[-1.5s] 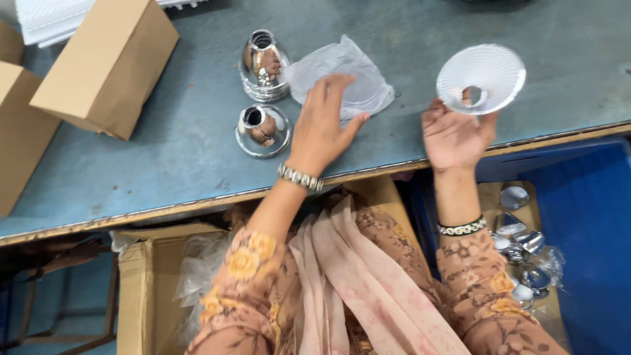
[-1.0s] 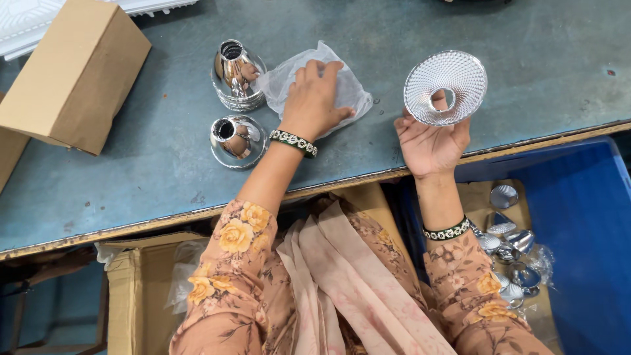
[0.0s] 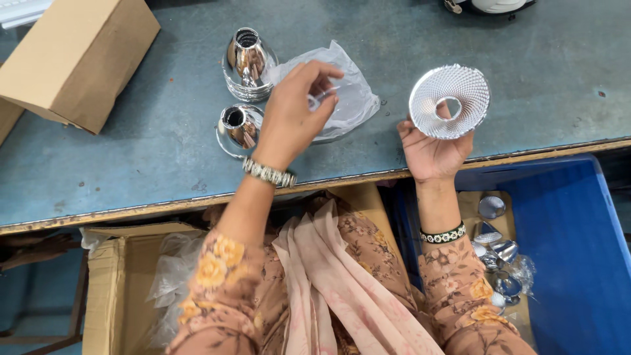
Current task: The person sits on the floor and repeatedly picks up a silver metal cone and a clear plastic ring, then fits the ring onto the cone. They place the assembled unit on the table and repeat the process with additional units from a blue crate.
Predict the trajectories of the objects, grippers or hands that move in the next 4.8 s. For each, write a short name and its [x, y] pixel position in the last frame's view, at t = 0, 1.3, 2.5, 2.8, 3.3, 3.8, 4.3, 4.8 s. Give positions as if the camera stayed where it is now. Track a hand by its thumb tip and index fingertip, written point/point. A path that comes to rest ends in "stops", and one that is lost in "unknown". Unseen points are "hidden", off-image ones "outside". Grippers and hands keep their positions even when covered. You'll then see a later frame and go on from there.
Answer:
silver faceted reflector cone: [449, 102] [346, 167] [333, 221] [332, 223] [332, 226] [332, 226] [313, 231] [322, 223]
clear round plastic disc: [321, 105] [323, 252] [298, 233] [299, 235] [300, 234] [301, 236] [301, 236] [319, 231]
left hand: [331, 102]/[333, 79] [342, 278]/[324, 212] [319, 269]/[296, 208] [324, 270]/[300, 211] [326, 270]/[301, 212] [329, 270]/[298, 208] [327, 268]/[300, 214] [323, 252]/[296, 206]
right hand: [472, 120]/[444, 98] [380, 162]/[348, 156] [345, 229]/[339, 198] [345, 226]/[339, 202] [344, 225]/[338, 205] [344, 223]/[339, 207] [335, 232]/[327, 200] [320, 238]/[325, 194]

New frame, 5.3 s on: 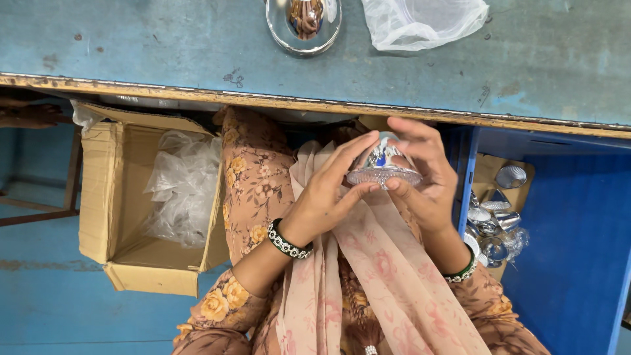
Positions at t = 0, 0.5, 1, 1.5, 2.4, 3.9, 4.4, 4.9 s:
silver faceted reflector cone: [383, 163] [384, 165] [388, 168] [375, 174] [379, 179] [399, 202] [372, 190] [387, 187]
clear round plastic disc: [383, 177] [384, 179] [388, 178] [376, 181] [378, 187] [398, 203] [372, 190] [387, 187]
left hand: [374, 186]/[371, 133] [371, 186]/[381, 133] [380, 186]/[378, 133] [376, 181]/[376, 152] [381, 188]/[371, 163] [397, 185]/[399, 176] [371, 171]/[374, 167] [371, 181]/[365, 162]
right hand: [384, 181]/[394, 151] [384, 184]/[401, 166] [396, 175]/[410, 162] [397, 183]/[405, 154] [392, 181]/[390, 166] [491, 79]/[497, 76] [464, 86]/[475, 80] [424, 194]/[417, 177]

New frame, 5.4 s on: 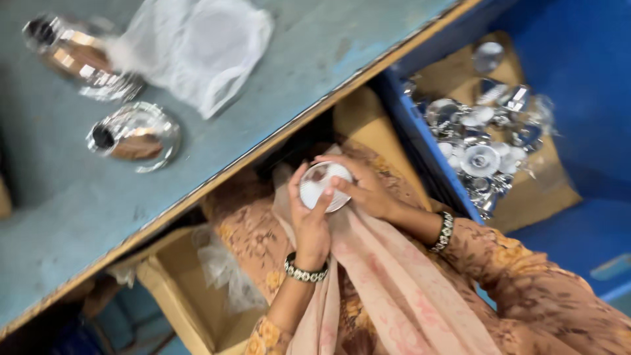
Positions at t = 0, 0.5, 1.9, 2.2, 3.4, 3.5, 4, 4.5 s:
silver faceted reflector cone: [326, 186] [349, 161] [434, 107] hidden hidden hidden hidden hidden
clear round plastic disc: [326, 186] [349, 161] [434, 107] hidden hidden hidden hidden hidden
silver faceted reflector cone: [135, 137] [135, 137] [135, 137] [135, 137] [148, 151] [157, 144] stops
left hand: [330, 189]/[307, 166] [323, 192]/[303, 171] [292, 194]/[299, 190] [162, 231]/[195, 222] [169, 169]/[97, 189] [182, 168]/[111, 178] [183, 168]/[116, 172] [181, 169]/[109, 174]
right hand: [332, 181]/[321, 160] [357, 148]/[350, 136] [429, 107]/[441, 95] [482, 59]/[478, 73] [229, 147]/[229, 131] [219, 178]/[210, 165] [182, 170]/[165, 178] [201, 151]/[197, 149]

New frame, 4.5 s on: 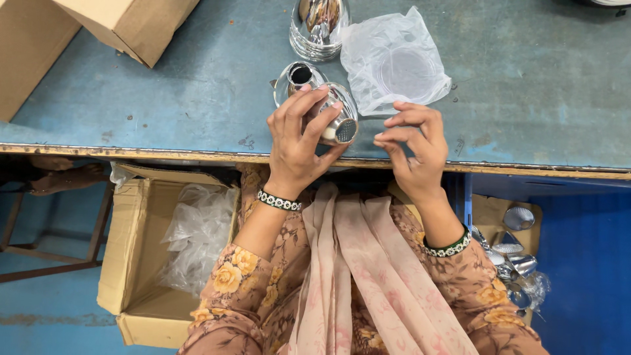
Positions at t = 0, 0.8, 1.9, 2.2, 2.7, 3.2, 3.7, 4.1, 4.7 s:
silver faceted reflector cone: [329, 114] [316, 109] [292, 114] [291, 116] [291, 116] [290, 117] [293, 125] [338, 140] [329, 196]
clear round plastic disc: hidden hidden [405, 75] [410, 80] [415, 82] [419, 97] [397, 127] [394, 165] [416, 149]
left hand: [348, 137]/[338, 105] [339, 134]/[294, 86] [273, 127]/[277, 80] [272, 130]/[276, 80] [271, 128]/[275, 80] [270, 129]/[274, 81] [243, 122]/[294, 95] [289, 125]/[345, 104] [288, 166]/[362, 153]
right hand: [376, 138]/[382, 135] [386, 208]/[392, 203] [388, 104]/[417, 46] [386, 113]/[421, 67] [389, 113]/[419, 88] [391, 126]/[426, 102] [374, 163]/[419, 119] [418, 179]/[396, 117] [445, 174]/[433, 139]

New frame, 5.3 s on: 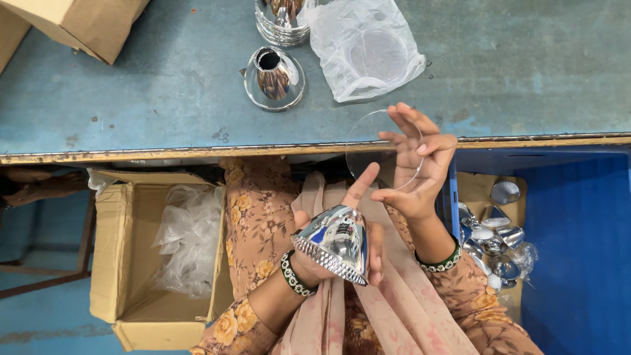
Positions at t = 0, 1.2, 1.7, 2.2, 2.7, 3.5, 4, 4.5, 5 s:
silver faceted reflector cone: [334, 244] [296, 209] [322, 203] [335, 184] [342, 190] [344, 192] [354, 185] [358, 192] [340, 182]
clear round plastic disc: [385, 151] [357, 182] [356, 196] [370, 184] [368, 187] [367, 191] [364, 191] [360, 200] [341, 183]
left hand: [291, 209]/[374, 167] [256, 189]/[320, 170] [275, 184]/[331, 171] [306, 177]/[318, 152] [342, 216]/[331, 172] [348, 221]/[336, 176] [362, 237]/[343, 177] [351, 212]/[337, 176] [332, 191]/[316, 162]
right hand: [373, 197]/[422, 146] [381, 210]/[376, 176] [372, 217]/[356, 157] [379, 208]/[382, 142] [369, 217]/[372, 152] [368, 231]/[371, 166] [344, 223]/[382, 171] [365, 215]/[390, 166] [337, 223]/[377, 166]

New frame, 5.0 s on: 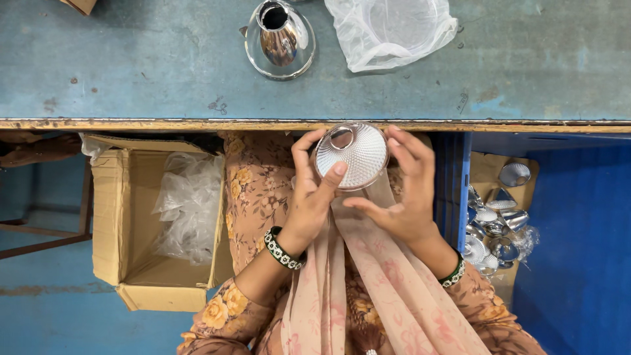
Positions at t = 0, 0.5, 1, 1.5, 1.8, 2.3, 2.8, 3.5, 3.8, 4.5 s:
silver faceted reflector cone: [350, 156] [359, 162] [356, 162] [357, 163] [357, 164] [357, 165] [355, 166] [363, 181] [368, 184] [377, 193]
clear round plastic disc: [351, 157] [361, 164] [358, 165] [359, 166] [359, 167] [359, 168] [357, 171] [365, 186] [370, 189] [379, 200]
left hand: [340, 166]/[324, 132] [359, 183]/[339, 140] [359, 184]/[336, 139] [360, 182]/[336, 140] [356, 181]/[337, 142] [354, 180]/[336, 145] [353, 182]/[337, 148] [361, 193]/[344, 153] [367, 204]/[351, 146] [383, 216]/[364, 167]
right hand: [345, 200]/[395, 140] [345, 187]/[386, 132] [342, 185]/[382, 134] [343, 186]/[382, 138] [342, 186]/[382, 138] [345, 188]/[383, 142] [342, 204]/[385, 141] [358, 180]/[358, 165] [356, 198]/[364, 166] [383, 199]/[383, 175]

